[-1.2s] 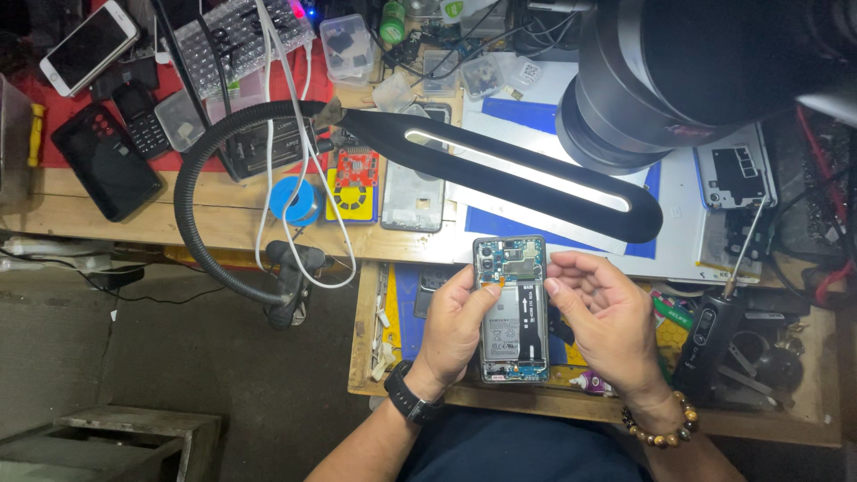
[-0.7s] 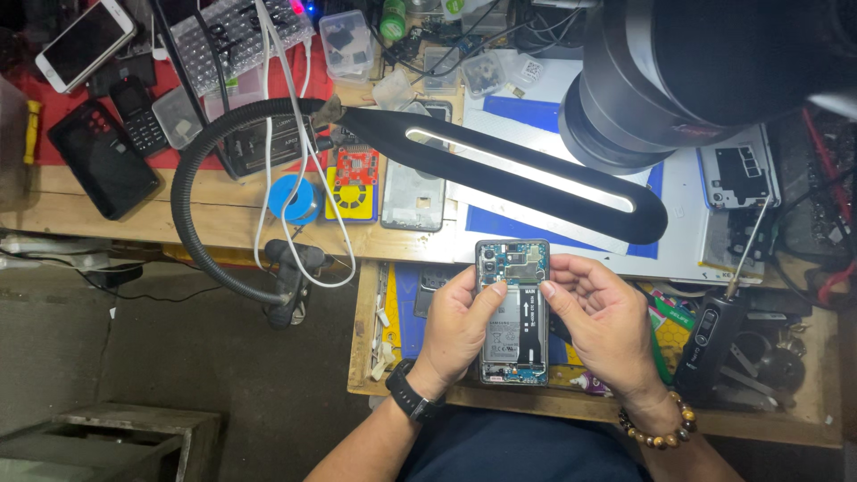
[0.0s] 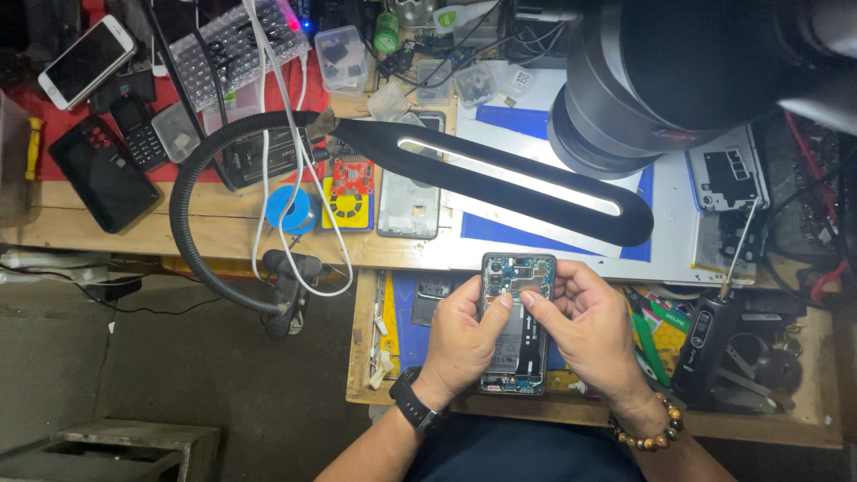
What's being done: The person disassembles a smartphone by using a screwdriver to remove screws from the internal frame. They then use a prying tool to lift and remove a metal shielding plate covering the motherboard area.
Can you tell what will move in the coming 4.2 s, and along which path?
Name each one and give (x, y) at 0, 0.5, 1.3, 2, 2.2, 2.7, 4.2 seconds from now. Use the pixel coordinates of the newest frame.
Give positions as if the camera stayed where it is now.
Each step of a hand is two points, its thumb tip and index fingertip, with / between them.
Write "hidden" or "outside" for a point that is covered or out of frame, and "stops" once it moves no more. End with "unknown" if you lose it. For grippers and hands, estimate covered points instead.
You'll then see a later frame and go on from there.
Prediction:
smartphone with exposed internals: (516, 324) (514, 321) (520, 332) (511, 325) (511, 322) (506, 283) (497, 248)
left hand: (510, 297)/(519, 282) (509, 285)/(518, 278) (527, 295)/(529, 280) (519, 292)/(517, 281) (517, 301)/(517, 280) (492, 309)/(498, 290) (473, 303)/(482, 297)
right hand: (528, 298)/(530, 271) (530, 310)/(528, 290) (542, 298)/(536, 294) (534, 306)/(521, 295) (533, 309)/(521, 295) (524, 311)/(509, 302) (512, 302)/(501, 294)

